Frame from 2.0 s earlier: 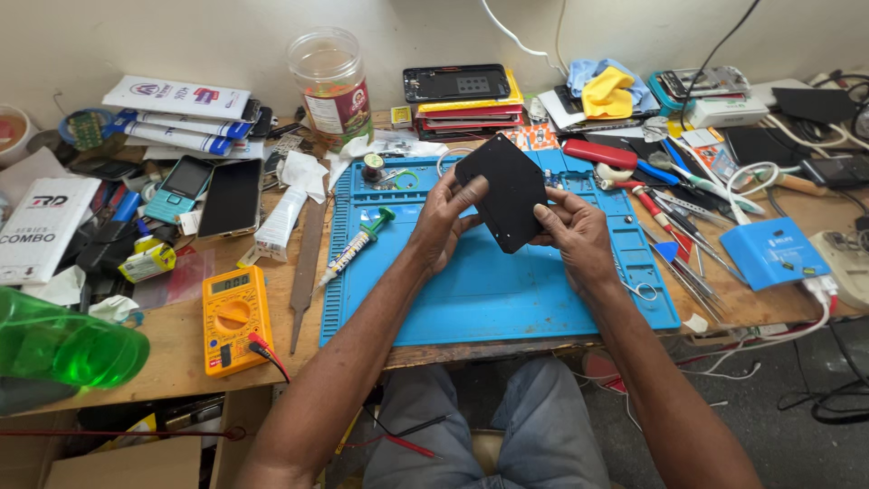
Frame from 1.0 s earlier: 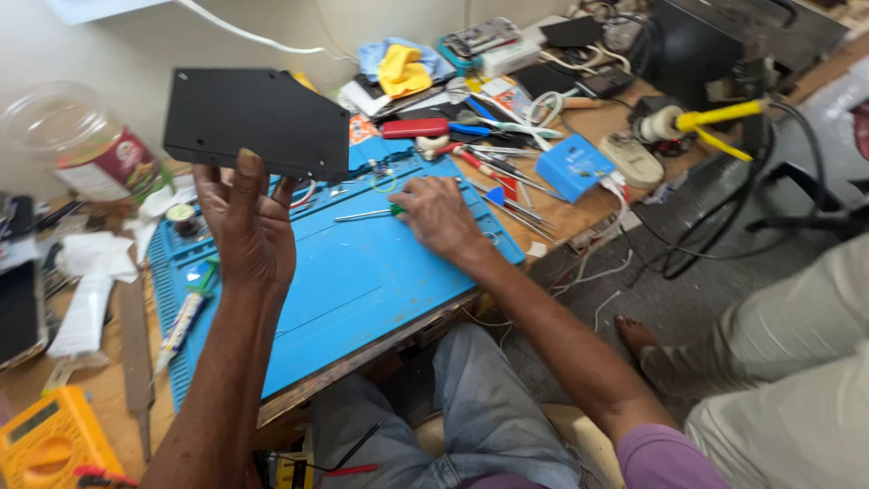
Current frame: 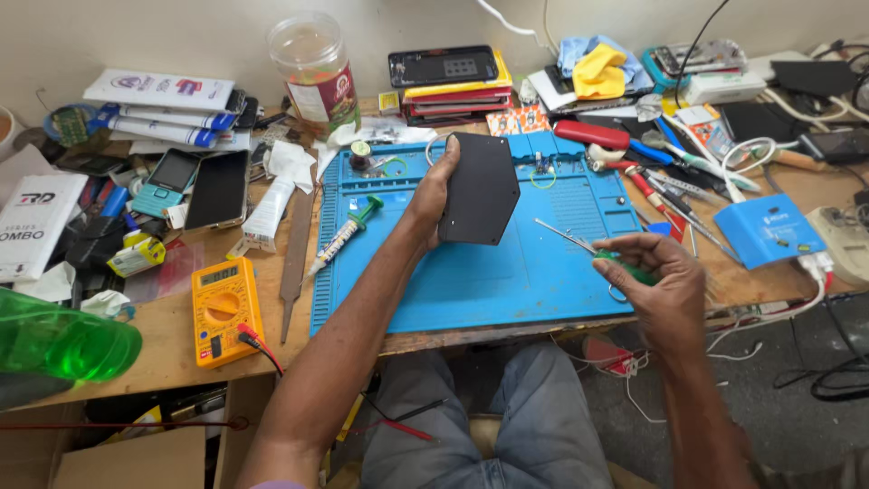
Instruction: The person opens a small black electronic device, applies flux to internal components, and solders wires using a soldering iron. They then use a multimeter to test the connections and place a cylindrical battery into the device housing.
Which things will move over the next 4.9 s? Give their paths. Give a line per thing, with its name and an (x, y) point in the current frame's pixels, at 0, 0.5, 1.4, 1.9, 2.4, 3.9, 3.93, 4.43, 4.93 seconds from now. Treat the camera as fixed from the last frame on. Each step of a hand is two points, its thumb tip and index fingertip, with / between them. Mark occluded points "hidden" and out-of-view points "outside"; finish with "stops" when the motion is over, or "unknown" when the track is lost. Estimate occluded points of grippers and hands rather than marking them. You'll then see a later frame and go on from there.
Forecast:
closed black solar light: (479, 189) (483, 197) (496, 221) (479, 197) (479, 208) (487, 209) (487, 208) (501, 212) (502, 212)
green-handled screwdriver: (606, 257) (613, 269) (589, 162) (625, 215) (579, 241) outside outside outside outside
left hand: (453, 144)/(494, 160) (454, 149)/(499, 166) (488, 167)/(496, 174) (443, 145)/(482, 154) (455, 151)/(483, 168) (478, 174)/(481, 173) (478, 173)/(481, 173) (493, 177)/(494, 180) (497, 179)/(498, 181)
right hand: (598, 268)/(607, 248) (595, 275)/(603, 246) (571, 164)/(616, 123) (604, 227)/(607, 216) (589, 240)/(576, 233) outside outside outside outside

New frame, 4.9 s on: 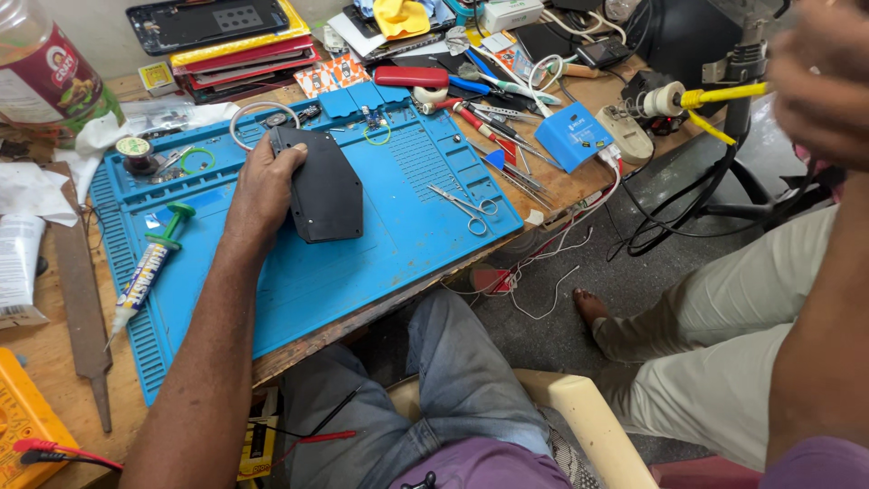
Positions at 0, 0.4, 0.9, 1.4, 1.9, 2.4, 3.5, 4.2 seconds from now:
closed black solar light: (322, 185) (326, 188) (329, 188) (324, 181) (399, 206) (550, 200) (744, 155) hidden
open black solar light housing: hidden hidden hidden hidden hidden outside (523, 81) (326, 177)
green-handled screwdriver: (794, 27) (825, 26) outside (633, 163) (479, 252) (584, 266) hidden (523, 217)
green cylindrical battery: hidden hidden hidden hidden hidden outside (524, 67) (331, 178)
left hand: (299, 148)/(304, 150) (304, 149)/(305, 147) (307, 149)/(310, 148) (284, 136)/(295, 138) (335, 157)/(366, 145) (455, 211)/(431, 154) (486, 121)/(467, 64) (277, 148)/(309, 127)
right hand: (772, 51)/(772, 51) (777, 62)/(775, 58) (791, 83)/(785, 72) (681, 173)/(672, 158) (458, 261)/(450, 257) (576, 223)/(607, 194) (794, 254)/(746, 224) (496, 234)/(500, 205)

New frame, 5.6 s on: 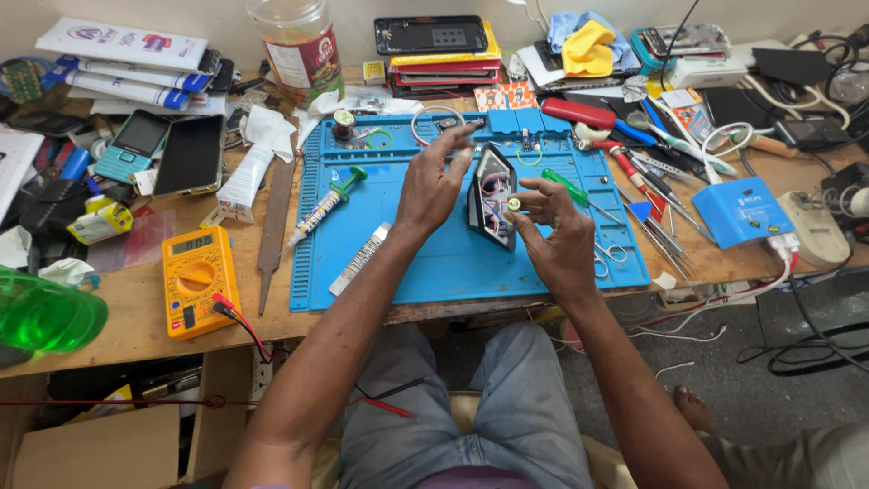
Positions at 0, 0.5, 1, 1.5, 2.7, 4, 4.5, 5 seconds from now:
open black solar light housing: (492, 197) (496, 208) (523, 198) (501, 198) (503, 193) (492, 189) (484, 187) (482, 185)
flux syringe with green plunger: (324, 206) (324, 206) (324, 206) (324, 206) (324, 206) (324, 206) (324, 206) (441, 185)
green cylindrical battery: (513, 206) (516, 214) (537, 211) (516, 209) (521, 208) (510, 202) stops
left hand: (468, 156)/(475, 135) (501, 216)/(497, 210) (509, 214)/(510, 203) (497, 207)/(499, 203) (504, 211)/(505, 207) (496, 205)/(497, 205) (508, 202)/(505, 198) (508, 208)/(503, 199)
right hand: (508, 216)/(526, 185) (515, 219)/(529, 185) outside (762, 268)/(765, 254) (692, 153)/(683, 138) (643, 227)/(645, 214) (592, 162)/(581, 129) (317, 211)/(326, 216)

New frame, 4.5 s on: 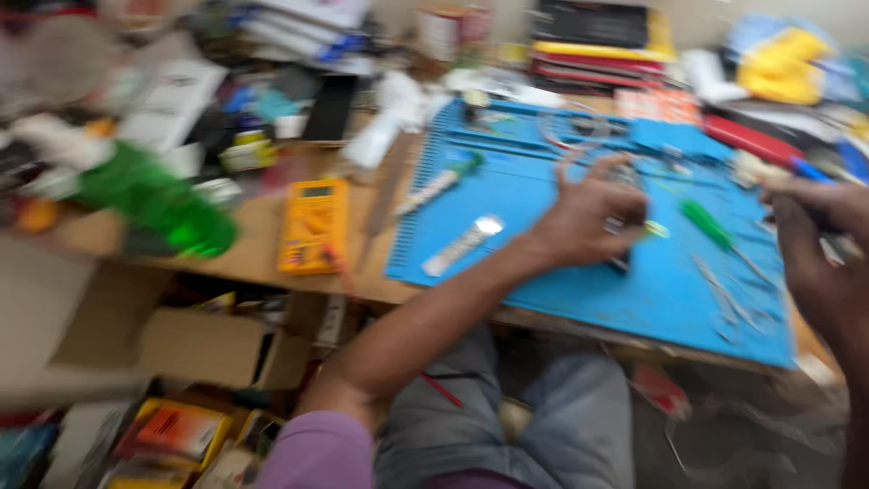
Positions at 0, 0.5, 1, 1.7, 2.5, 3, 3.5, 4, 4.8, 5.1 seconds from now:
open black solar light housing: (619, 215) (615, 211) (633, 227) (635, 231) (633, 231) (631, 230) (636, 230) (637, 224) (654, 235) (629, 231)
flux syringe with green plunger: (437, 187) (575, 198) (834, 219) (844, 278) (776, 245) (770, 242) (719, 281) (683, 252) stops
slim yellow soldering iron: outside outside outside outside outside outside outside outside outside (797, 352)
green cylindrical battery: (652, 228) (647, 234) (652, 248) (652, 250) (654, 249) (653, 249) (654, 250) (649, 242) (672, 243) (648, 250)
left hand: (641, 236)/(638, 230) (637, 241)/(635, 230) (641, 243)/(643, 242) (645, 260)/(654, 249) (647, 258)/(653, 247) (646, 257)/(652, 248) (647, 256)/(654, 245) (636, 250)/(645, 234) (657, 249)/(682, 230) (639, 255)/(640, 247)
right hand: (784, 220)/(784, 179) (432, 199)/(439, 205) (868, 216)/(855, 177) (813, 280)/outside (745, 244)/outside (742, 243)/outside (712, 263)/(760, 206) outside outside (784, 341)/(789, 318)

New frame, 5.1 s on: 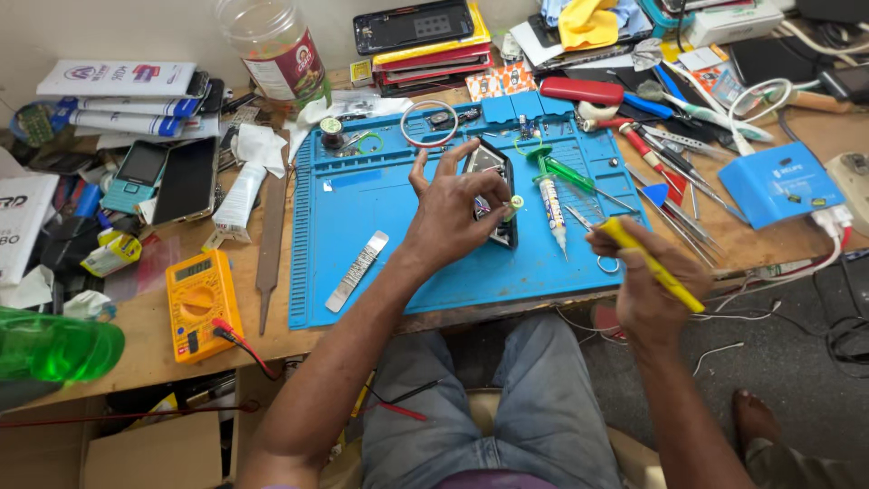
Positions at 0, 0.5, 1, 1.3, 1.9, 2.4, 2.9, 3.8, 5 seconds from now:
slim yellow soldering iron: (645, 259) (603, 262) (599, 261) (598, 260) (596, 258) (596, 259) (596, 259) (595, 261) (590, 267)
right hand: (633, 253)/(632, 231) (573, 244)/(582, 231) (568, 244)/(576, 230) (569, 244)/(575, 230) (565, 244)/(573, 230) (567, 243)/(575, 229) (565, 243)/(573, 230) (565, 244)/(573, 231) (564, 251)/(567, 237)

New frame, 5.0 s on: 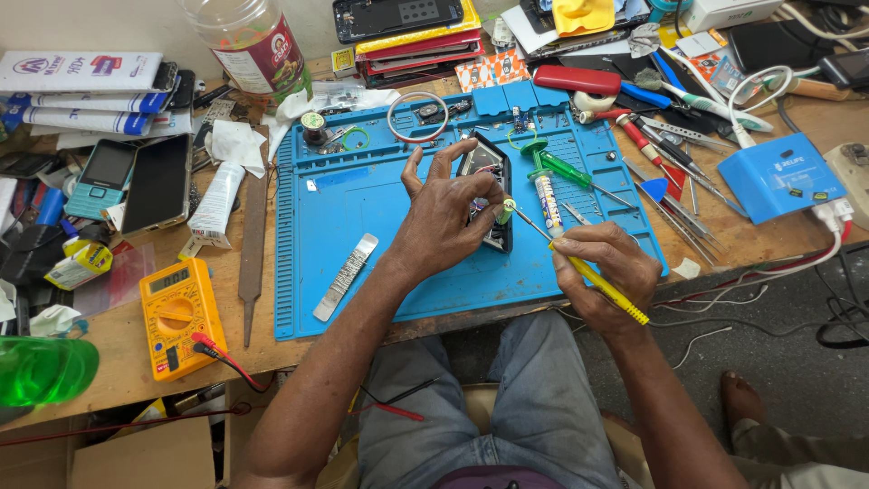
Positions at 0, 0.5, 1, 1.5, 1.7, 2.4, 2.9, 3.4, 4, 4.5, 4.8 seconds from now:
open black solar light housing: (487, 192) (486, 191) (487, 191) (485, 192) (486, 191) (486, 191) (482, 192) (482, 224) stops
slim yellow soldering iron: (587, 272) (585, 272) (588, 271) (588, 268) (588, 267) (587, 264) (651, 271) (467, 318) (442, 309) stops
right hand: (558, 254)/(562, 240) (555, 254)/(560, 242) (556, 253)/(560, 241) (555, 253)/(554, 240) (555, 258)/(548, 240) (554, 252)/(551, 233) (617, 243)/(620, 233) (440, 306)/(439, 293) (417, 302)/(415, 285) stops

